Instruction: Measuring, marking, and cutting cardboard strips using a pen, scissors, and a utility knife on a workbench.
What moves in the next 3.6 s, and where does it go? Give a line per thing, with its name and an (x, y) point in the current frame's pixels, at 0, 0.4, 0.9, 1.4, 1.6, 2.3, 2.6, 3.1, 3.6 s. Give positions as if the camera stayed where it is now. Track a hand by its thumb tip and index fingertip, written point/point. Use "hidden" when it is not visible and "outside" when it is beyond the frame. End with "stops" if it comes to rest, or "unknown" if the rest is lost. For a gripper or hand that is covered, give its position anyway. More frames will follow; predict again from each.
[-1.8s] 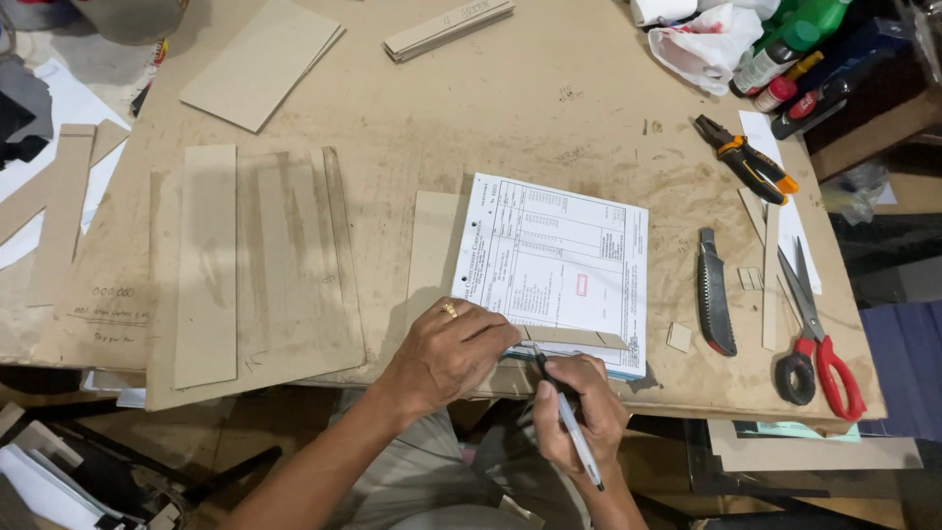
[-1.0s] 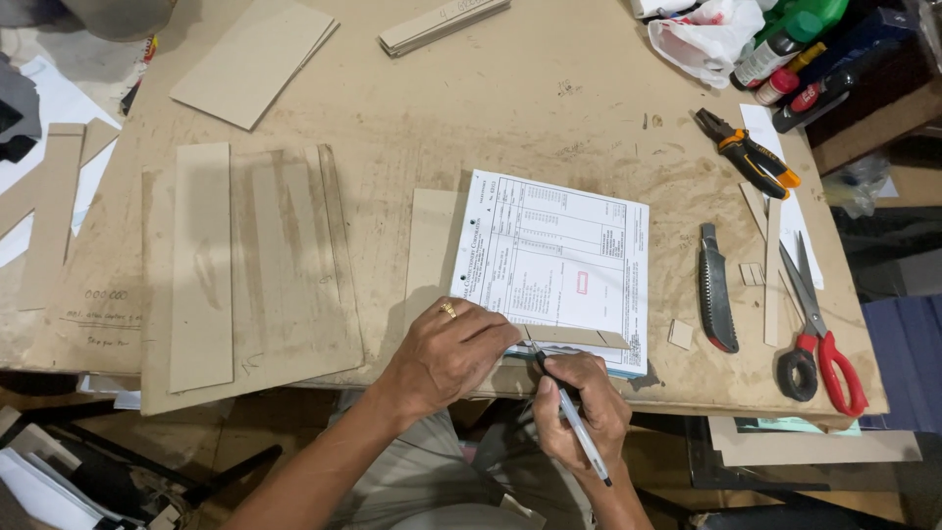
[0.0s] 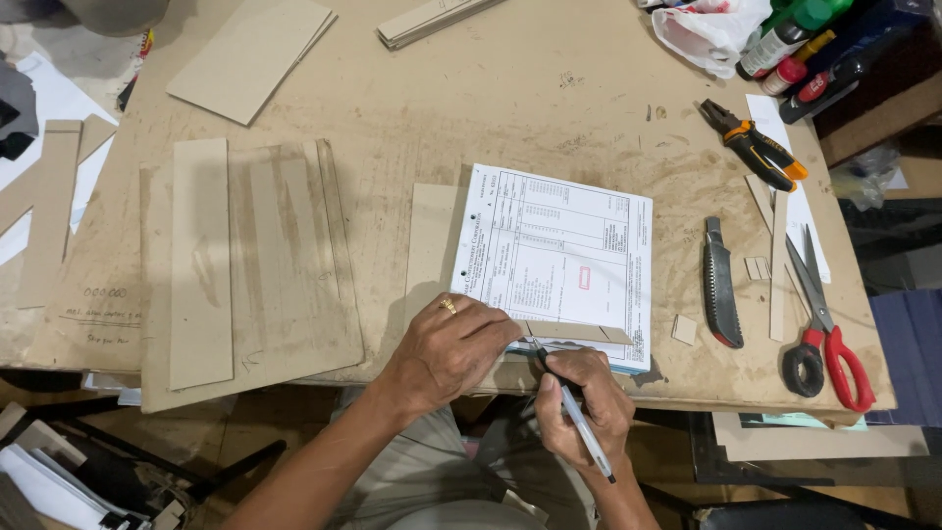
grey marker pen with black tip: (577, 420) (582, 416) (580, 420) (793, 310) (783, 295) stops
stack of printed forms: (553, 266) (553, 266) (553, 266) (553, 266) (553, 266) (553, 266) (557, 268) (563, 264) (558, 346)
small cardboard strip with black marks: (571, 331) (571, 331) (572, 331) (571, 334) (573, 340) (656, 311) (648, 310) (650, 311) (697, 369)
left hand: (509, 323)/(519, 331) (511, 325)/(519, 332) (510, 323)/(521, 332) (512, 325)/(520, 334) (521, 336)/(517, 341) (450, 271)/(441, 248) (457, 260)/(477, 280) (501, 241)/(474, 222) (526, 336)/(551, 284)
right hand: (548, 377)/(549, 365) (552, 377)/(553, 364) (548, 381)/(548, 374) (804, 327)/(794, 263) (785, 319)/(798, 263) (657, 325)/(660, 306) (654, 328)/(649, 313) (654, 331)/(649, 310) (672, 371)/(647, 340)

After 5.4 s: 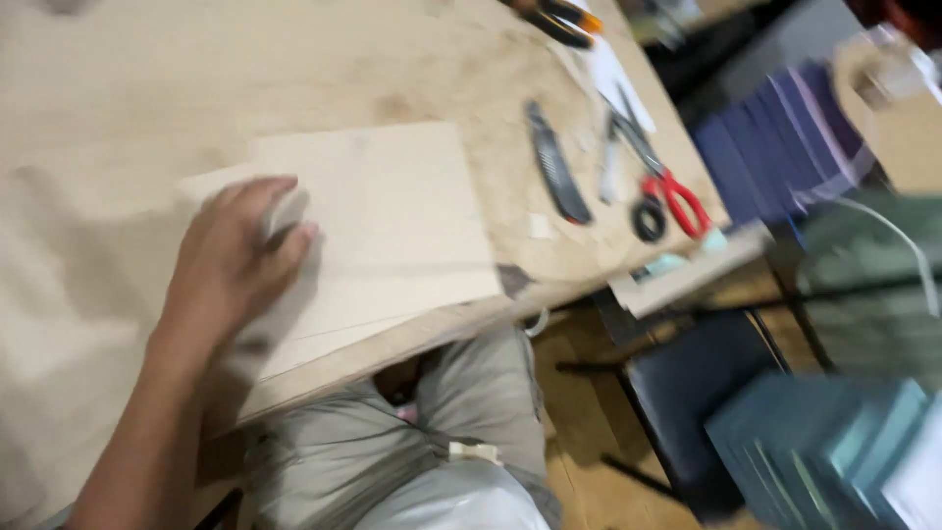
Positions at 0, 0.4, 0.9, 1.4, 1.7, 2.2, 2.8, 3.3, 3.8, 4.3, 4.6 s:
small cardboard strip with black marks: hidden hidden hidden (496, 289) (499, 272) (497, 281) (532, 256) (544, 240) (539, 242) (548, 236) (431, 246)
large glue-stained cardboard board: outside outside outside outside outside outside (324, 242) (362, 240) stops
long wide cardboard strip: outside outside outside outside outside outside (107, 280) (5, 278) stops
rectangular cardboard panel: outside outside outside outside outside outside outside outside outside outside (346, 205)
left hand: (313, 239)/(301, 185) (282, 215)/(256, 163) (296, 297)/(249, 147) (45, 284)/outside outside outside (237, 327)/(179, 304) outside outside outside (362, 359)/(197, 255)

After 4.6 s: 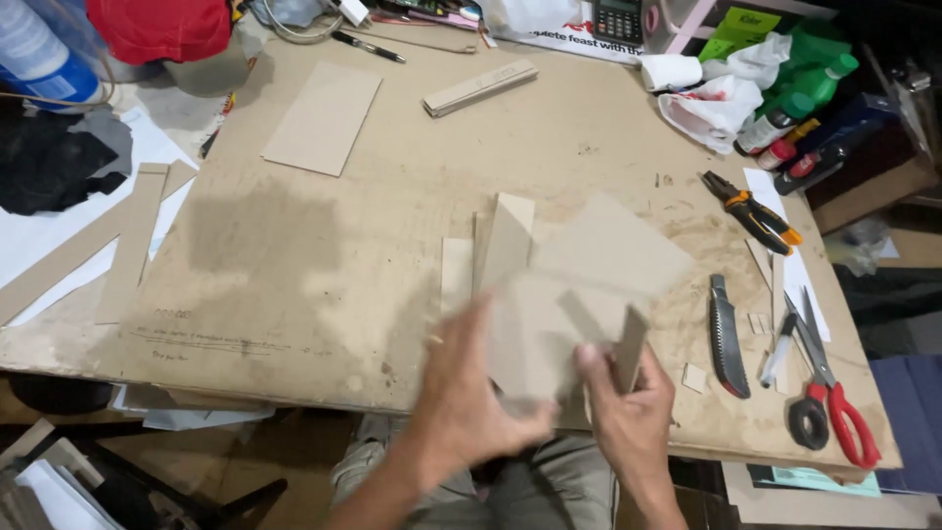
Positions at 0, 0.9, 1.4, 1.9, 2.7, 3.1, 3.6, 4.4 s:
small cardboard strip with black marks: (630, 349) (600, 308) (607, 373) (589, 370) stops
long wide cardboard strip: (506, 258) (465, 292) (526, 306) (548, 315) (560, 321) (565, 314) (578, 310) (575, 306)
rectangular cardboard panel: (581, 294) (542, 325) (551, 324) stops
left hand: (548, 408)/(482, 287) (451, 357)/(433, 317) (497, 369)/(492, 326) (519, 422)/(515, 375) (520, 425)/(527, 389) (547, 415)/(548, 379) (558, 409)/(558, 372) (558, 407)/(547, 378)
right hand: (591, 353)/(595, 336) (559, 328)/(591, 298) (615, 394)/(607, 363) (599, 385)/(587, 357) stops

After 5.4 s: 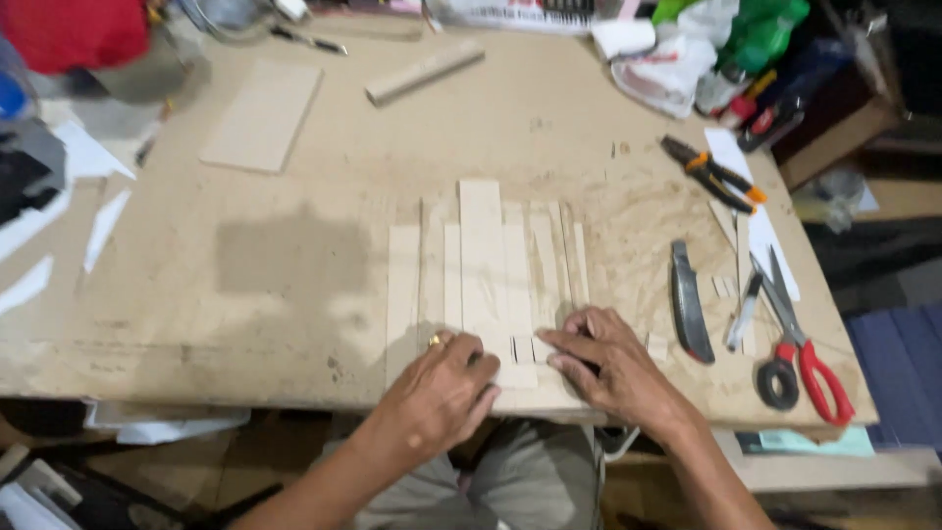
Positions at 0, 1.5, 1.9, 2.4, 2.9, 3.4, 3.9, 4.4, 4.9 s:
left hand: (494, 390)/(491, 374) (491, 387)/(493, 372) (492, 388)/(492, 372) (492, 388)/(493, 372) (493, 386)/(494, 370) (493, 387)/(492, 375) (498, 386)/(493, 375) (497, 384)/(498, 366) (482, 371)/(491, 347)

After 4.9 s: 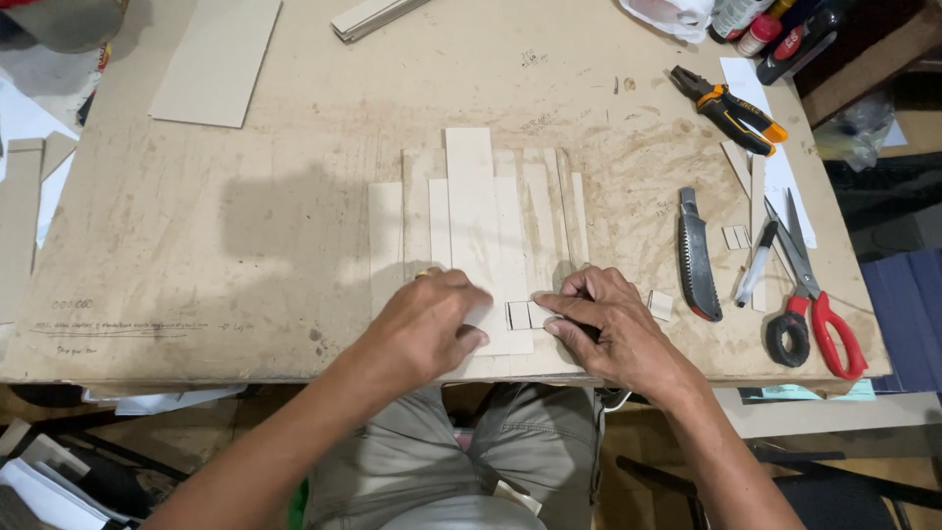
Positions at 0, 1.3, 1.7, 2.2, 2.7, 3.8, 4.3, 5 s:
small cardboard strip with black marks: (536, 315) (519, 187) stops
left hand: (475, 338)/(483, 312) (485, 348)/(496, 237) stops
right hand: (550, 327)/(536, 304) (534, 197)/(519, 177) stops

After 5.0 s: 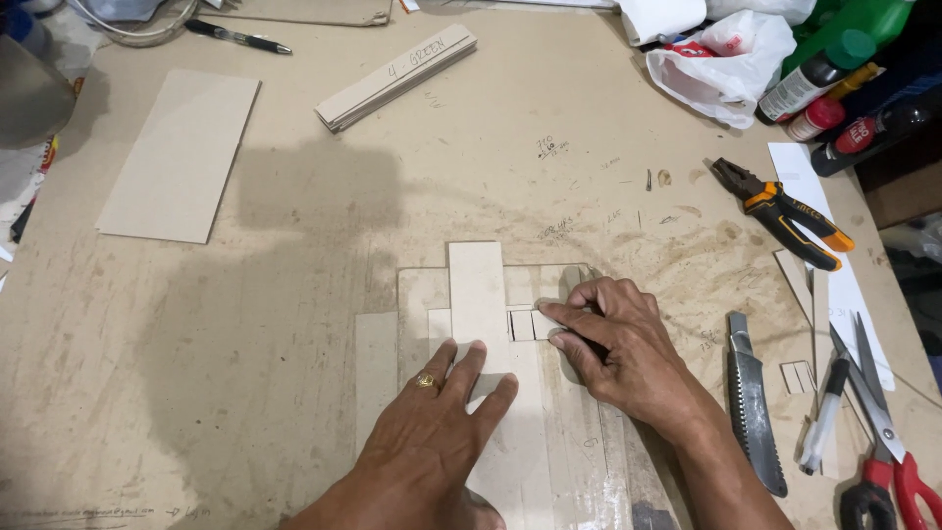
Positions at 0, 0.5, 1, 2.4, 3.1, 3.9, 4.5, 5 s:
small cardboard strip with black marks: (537, 324) (538, 325) (574, 427) (559, 516) stops
long wide cardboard strip: (481, 383) (481, 384) (483, 380) (483, 396) (486, 406) (488, 406) (487, 403) (484, 396)
left hand: outside/(510, 380) outside/(510, 378) outside/(512, 383) outside/(514, 387) outside/(512, 399) outside/(512, 400) outside/(512, 398) outside/(513, 389)
right hand: (557, 343)/(541, 311) (556, 341)/(538, 309) (595, 452)/(567, 397) outside/(560, 494) outside/(563, 497) outside/(565, 501) outside/(564, 495) outside/(561, 492)

